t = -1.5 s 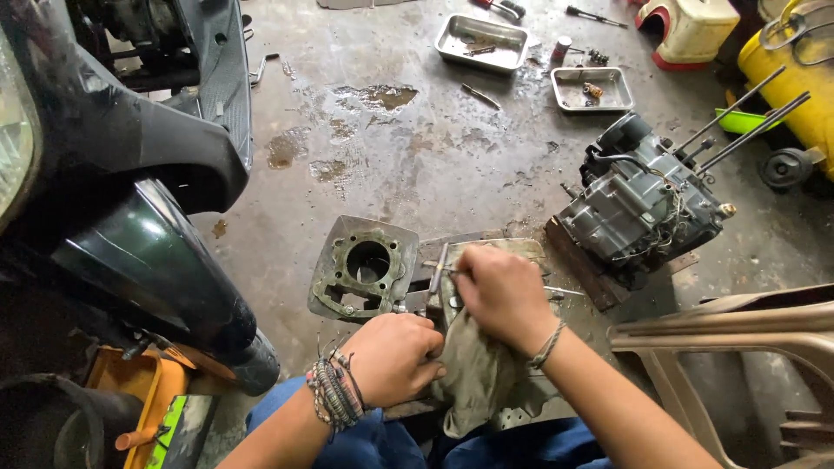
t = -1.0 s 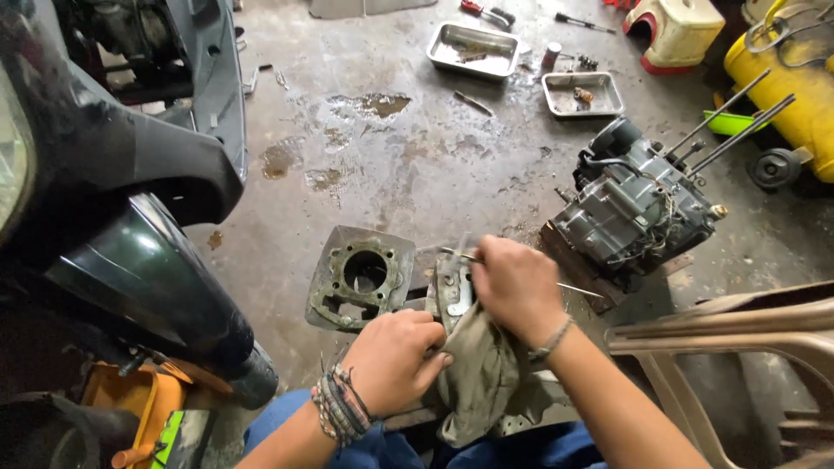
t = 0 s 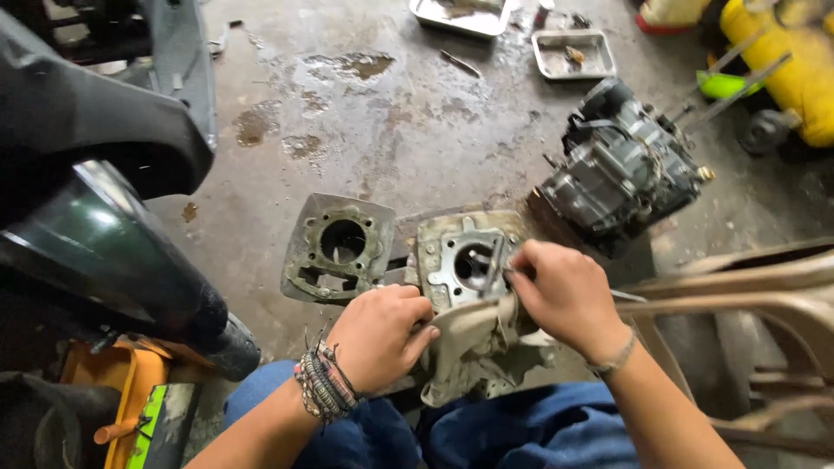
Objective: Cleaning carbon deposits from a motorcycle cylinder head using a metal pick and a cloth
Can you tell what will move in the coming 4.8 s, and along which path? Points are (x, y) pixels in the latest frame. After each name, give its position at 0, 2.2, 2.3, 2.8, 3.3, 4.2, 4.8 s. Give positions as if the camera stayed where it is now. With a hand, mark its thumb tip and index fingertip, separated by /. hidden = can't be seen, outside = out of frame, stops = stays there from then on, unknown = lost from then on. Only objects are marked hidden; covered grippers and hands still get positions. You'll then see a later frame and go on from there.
dirty beige cloth: (472, 345) (635, 356) stops
T-handled metal pick: (567, 280) (781, 302) (637, 327) (528, 338) (514, 295) (495, 308) (483, 305)
silver cylinder head: (469, 270) (455, 297) (456, 297) (466, 278) (455, 264) (457, 258) (460, 252)
left hand: (431, 331)/(420, 327) (440, 337)/(432, 258) (443, 338)/(434, 250) (448, 329)/(437, 245) (440, 272)/(428, 218) (422, 278)/(426, 220) (414, 256)/(422, 226)
right hand: (517, 278)/(521, 272) outside/(817, 285) (737, 312)/(639, 269) (496, 301)/(496, 302) (488, 260)/(475, 253) (471, 278)/(458, 262) (462, 279)/(448, 264)

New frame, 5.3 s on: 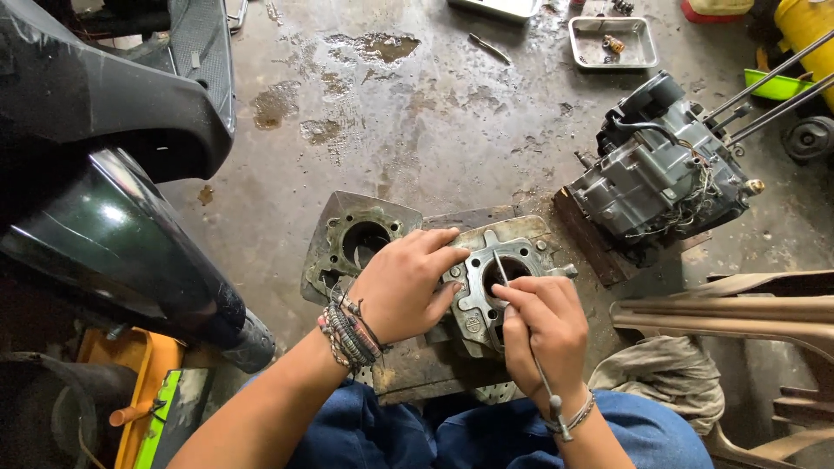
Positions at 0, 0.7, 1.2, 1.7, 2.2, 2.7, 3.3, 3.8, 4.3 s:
T-handled metal pick: (529, 341) (525, 345) (512, 350) (522, 347) (520, 338) (503, 356) (513, 350) (522, 359) (522, 361)
right hand: (506, 310)/(491, 292) (505, 312)/(490, 297) (499, 315)/(485, 300) (502, 314)/(486, 303) (500, 315)/(485, 302) (490, 320)/(479, 293) (496, 316)/(482, 295) (500, 315)/(486, 297) (500, 311)/(485, 296)

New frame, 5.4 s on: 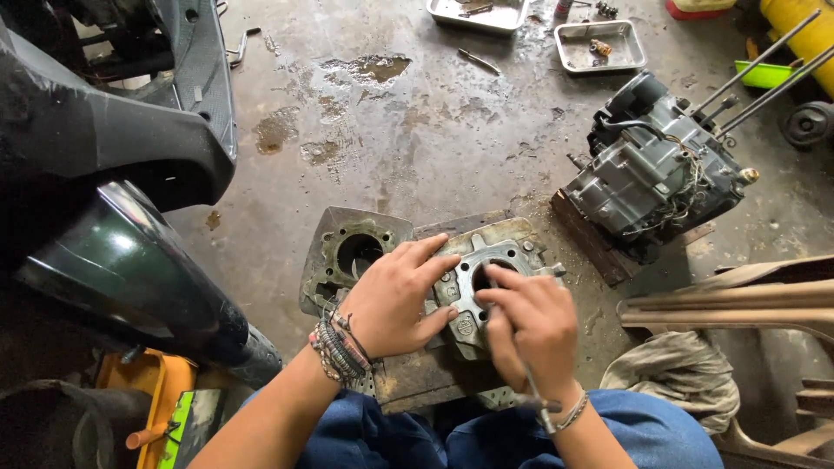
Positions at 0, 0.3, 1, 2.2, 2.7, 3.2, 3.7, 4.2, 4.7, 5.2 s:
T-handled metal pick: (517, 348) (509, 356) (513, 350) (536, 338) (536, 345) (533, 345) (537, 341) (521, 348) (512, 358) (510, 353)
right hand: (494, 310)/(479, 297) (491, 310)/(474, 302) (497, 307)/(481, 299) (515, 304)/(498, 296) (519, 304)/(505, 296) (518, 305)/(503, 299) (516, 303)/(500, 298) (507, 310)/(492, 303) (496, 313)/(481, 311) (485, 321)/(471, 314)

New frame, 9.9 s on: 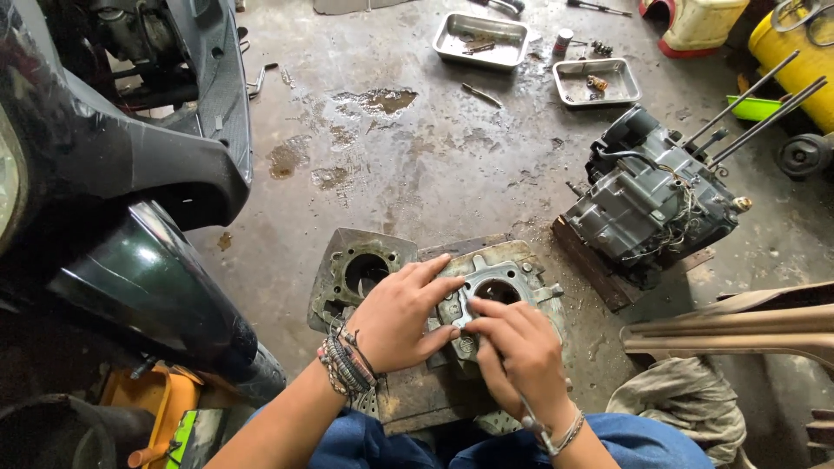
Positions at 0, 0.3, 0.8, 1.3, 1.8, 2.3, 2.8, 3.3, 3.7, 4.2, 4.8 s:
T-handled metal pick: (504, 373) (516, 369) (509, 371) (511, 371) (517, 375) (518, 369) (521, 362) (523, 361) (533, 356) (526, 355) (524, 360)
right hand: (486, 331)/(473, 323) (486, 333)/(473, 324) (490, 333)/(476, 323) (485, 341)/(471, 332) (490, 341)/(479, 330) (491, 335)/(478, 324) (498, 332)/(485, 320) (503, 331)/(489, 319) (506, 328)/(490, 320) (509, 323)/(496, 315) (502, 326)/(490, 318)

